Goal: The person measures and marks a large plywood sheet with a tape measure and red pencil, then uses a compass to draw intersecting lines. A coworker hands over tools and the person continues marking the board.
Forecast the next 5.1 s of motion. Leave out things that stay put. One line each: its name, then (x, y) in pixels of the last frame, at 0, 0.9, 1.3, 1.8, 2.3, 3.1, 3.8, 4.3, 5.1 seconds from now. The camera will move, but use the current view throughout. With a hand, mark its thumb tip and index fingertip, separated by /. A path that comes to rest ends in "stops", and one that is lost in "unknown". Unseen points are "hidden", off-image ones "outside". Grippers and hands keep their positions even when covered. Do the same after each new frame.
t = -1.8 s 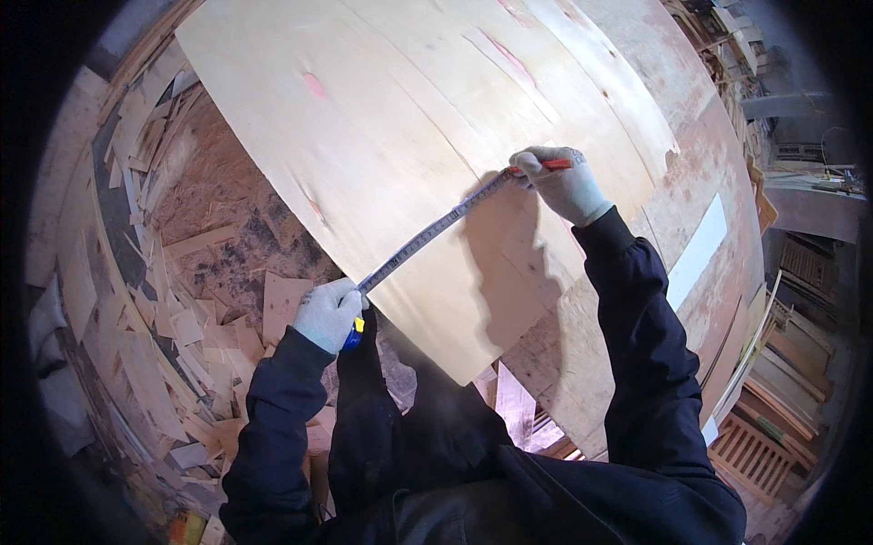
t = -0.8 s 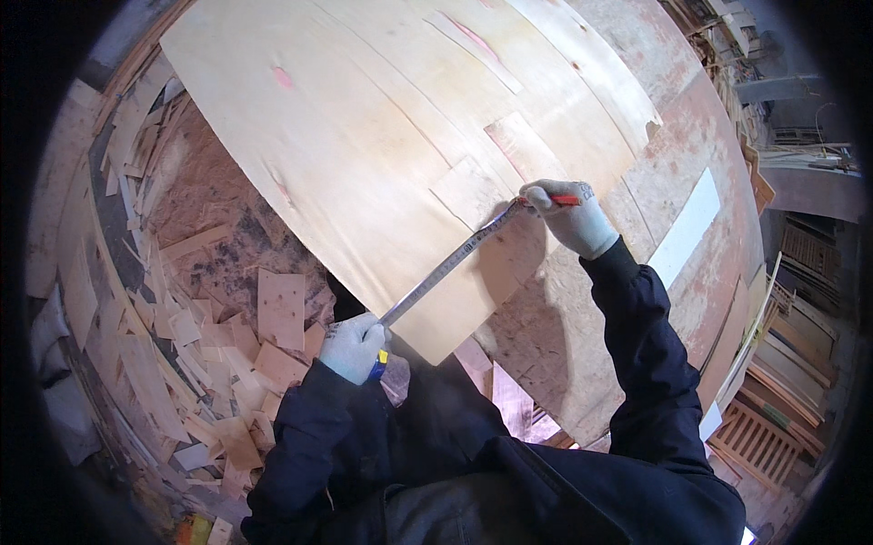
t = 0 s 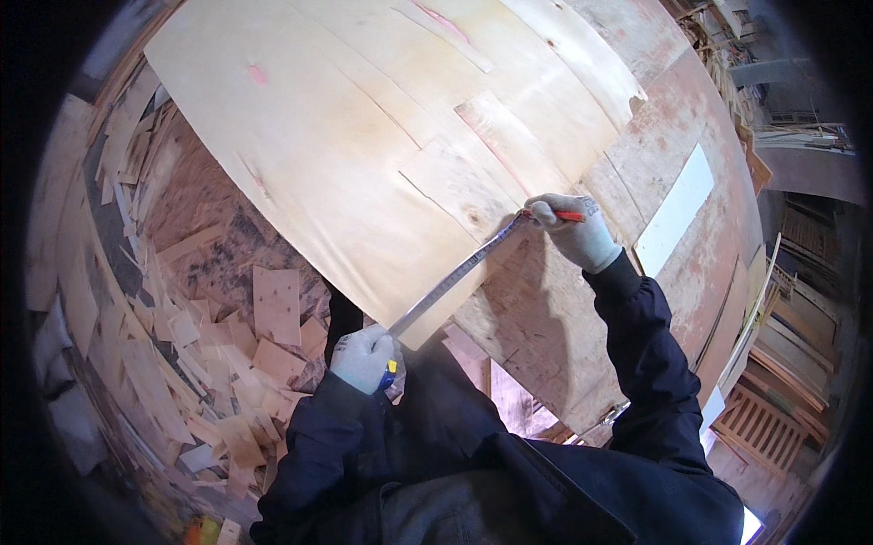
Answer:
blue and yellow tape measure: (387, 373) (435, 402) (342, 383) (292, 319) (411, 254) (569, 222) (594, 226) (516, 277) (176, 204)
red carpenter pencil: (559, 215) (600, 279) (556, 357) (481, 408) (438, 428) (430, 392) (433, 400) (432, 419) (354, 328)
left hand: (387, 338)/(393, 347) (436, 377)/(438, 385) (357, 360)/(359, 369) (319, 303)/(308, 310) (424, 275)/(411, 267) (576, 252)/(571, 233) (605, 255)/(607, 240) (550, 296)/(552, 290) (201, 155)/(206, 178)
right hand: (537, 208)/(536, 213) (580, 269)/(576, 273) (549, 340)/(537, 338) (489, 391)/(485, 369) (444, 412)/(451, 393) (435, 378)/(423, 370) (436, 384)/(421, 381) (429, 400)/(427, 388) (339, 314)/(331, 303)

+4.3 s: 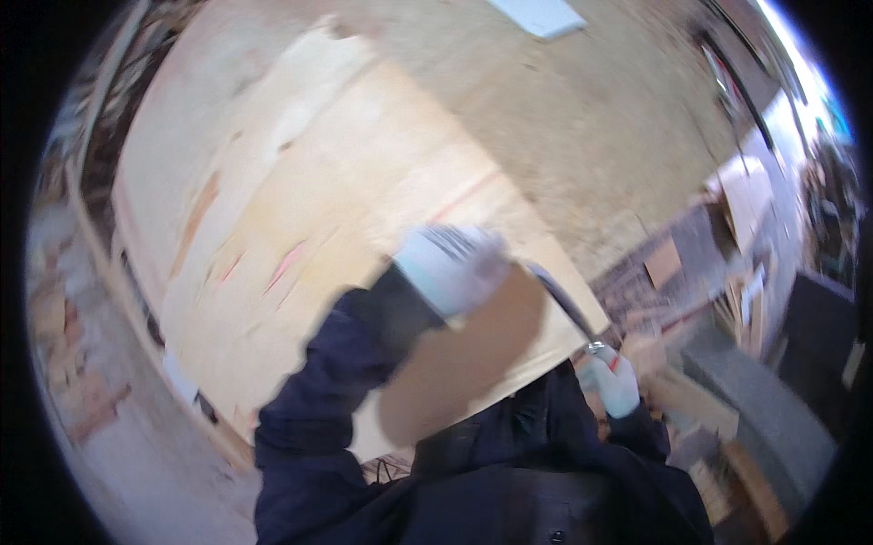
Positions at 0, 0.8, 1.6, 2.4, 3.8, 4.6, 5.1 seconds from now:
blue and yellow tape measure: (480, 266) (378, 481) (284, 496) (300, 504) (290, 510) (305, 512) (302, 511)
red carpenter pencil: (614, 362) (496, 402) (451, 444) (429, 498) (360, 480) (352, 477) (339, 507)
large pale plywood sheet: (348, 238) (348, 238) (306, 305) (304, 292) (333, 265) (325, 259) (326, 292)
left hand: (482, 267)/(482, 255) (356, 462)/(369, 461) (267, 483)/(276, 483) (288, 493)/(295, 494) (273, 495)/(284, 497) (290, 496)/(303, 499) (297, 502)/(306, 503)
right hand: (592, 359)/(584, 353) (484, 407)/(478, 405) (437, 440)/(435, 440) (419, 494)/(416, 489) (348, 471)/(348, 470) (342, 474)/(345, 477) (328, 505)/(329, 507)

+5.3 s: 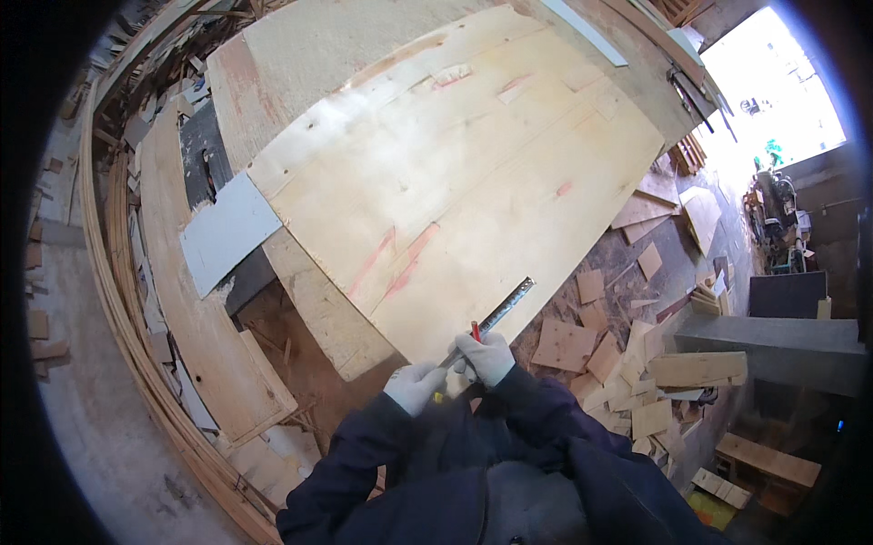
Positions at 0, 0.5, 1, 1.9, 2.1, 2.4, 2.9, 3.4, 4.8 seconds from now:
blue and yellow tape measure: (435, 395) (374, 363) (387, 213) (332, 174) (337, 161) (306, 179) (273, 185) (261, 192) (262, 190)
red carpenter pencil: (476, 334) (605, 94) (508, 68) (508, 93) (510, 94) (520, 94) (420, 91) (377, 103) (353, 92)
left hand: (442, 374)/(440, 386) (367, 352)/(371, 363) (381, 192)/(382, 212) (339, 144)/(338, 164) (343, 133)/(340, 151) (308, 149)/(306, 169) (277, 167)/(273, 183) (265, 173)/(265, 186) (265, 176)/(263, 182)
right hand: (460, 335)/(454, 351) (584, 92)/(586, 105) (497, 68)/(494, 80) (498, 96)/(495, 106) (501, 98)/(501, 106) (509, 91)/(506, 104) (414, 72)/(412, 101) (374, 92)/(365, 109) (345, 83)/(338, 103)

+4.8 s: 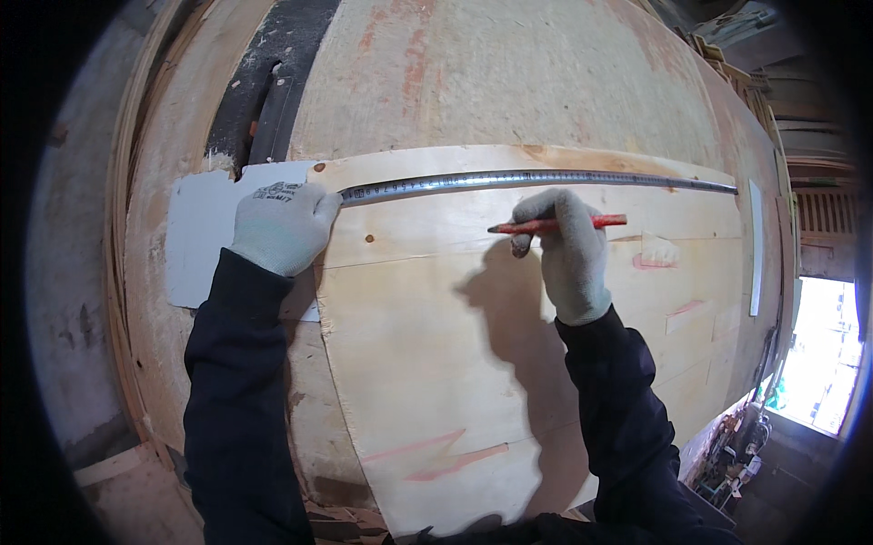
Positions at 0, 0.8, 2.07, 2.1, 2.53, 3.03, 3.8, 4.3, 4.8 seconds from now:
blue and yellow tape measure: (311, 222) (314, 222) (313, 223) (313, 223) (304, 229) (297, 257) (302, 272) (304, 270) (406, 471)
red carpenter pencil: (559, 225) (465, 164) (443, 165) (444, 165) (448, 184) (592, 340) (584, 353) (583, 355) (566, 354)
left hand: (329, 205)/(320, 207) (320, 211)/(323, 203) (324, 210)/(324, 207) (324, 211)/(324, 207) (319, 201)/(309, 206) (306, 215)/(305, 211) (326, 204)/(313, 217) (326, 203)/(312, 217) (372, 369)/(364, 382)
right hand: (559, 194)/(522, 214) (437, 152)/(426, 168) (417, 156)/(413, 175) (417, 155)/(412, 174) (420, 168)/(416, 175) (581, 322)/(567, 321) (580, 337)/(571, 331) (579, 338)/(572, 332) (565, 345)/(544, 347)

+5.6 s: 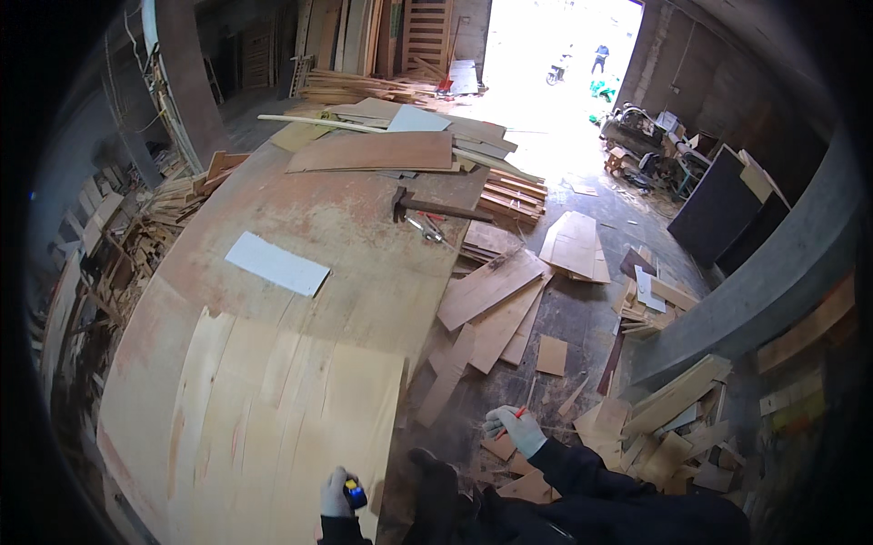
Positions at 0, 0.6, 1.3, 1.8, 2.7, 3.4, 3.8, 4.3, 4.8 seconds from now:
blue and yellow tape measure: (355, 495) (386, 280) (394, 267) (388, 264) (382, 273) (382, 273) hidden hidden hidden
red carpenter pencil: (510, 421) (487, 209) hidden hidden outside outside outside outside outside
reddish-brown plywood board: (375, 151) (375, 151) (381, 162) (349, 147) (284, 541) outside outside outside outside
left hand: (338, 468)/(351, 479) (375, 273)/(369, 273) (379, 261)/(375, 261) (370, 258)/(363, 255) outside outside outside outside outside
right hand: (500, 409)/(489, 416) (477, 214)/(475, 221) (462, 151)/(459, 156) (424, 121)/(419, 124) outside outside outside outside outside

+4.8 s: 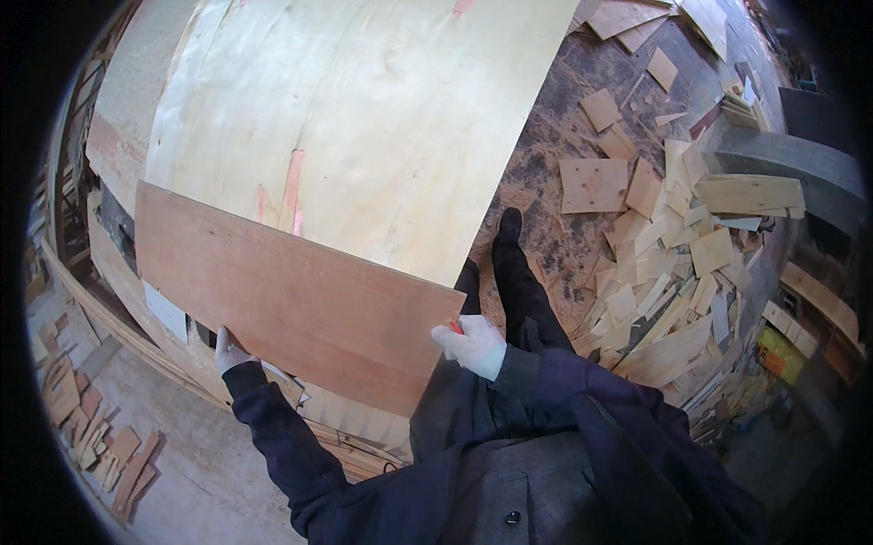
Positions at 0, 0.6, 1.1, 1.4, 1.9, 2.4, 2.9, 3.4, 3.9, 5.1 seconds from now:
red carpenter pencil: (454, 327) (448, 330) (442, 328) (443, 327) (472, 325) (481, 325) (477, 327) (480, 327) (478, 329) (499, 271)
reddish-brown plywood board: (286, 302) (284, 303) (281, 302) (283, 299) (265, 284) (255, 274) (252, 273) (244, 264) (256, 270) (269, 241)
left hand: (220, 327)/(227, 313) (216, 327)/(223, 313) (214, 326)/(221, 312) (215, 325)/(222, 311) (224, 324)/(225, 306) (223, 325)/(223, 306) (221, 329)/(219, 310) (211, 321)/(212, 300) (224, 322)/(225, 302) (229, 292)/(230, 274)
right hand: (435, 333)/(447, 348) (428, 334)/(445, 353) (422, 335)/(450, 350) (426, 335)/(449, 349) (452, 331)/(467, 352) (462, 329)/(473, 349) (455, 330)/(469, 348) (457, 329)/(470, 343) (462, 333)/(463, 346) (479, 274)/(478, 286)

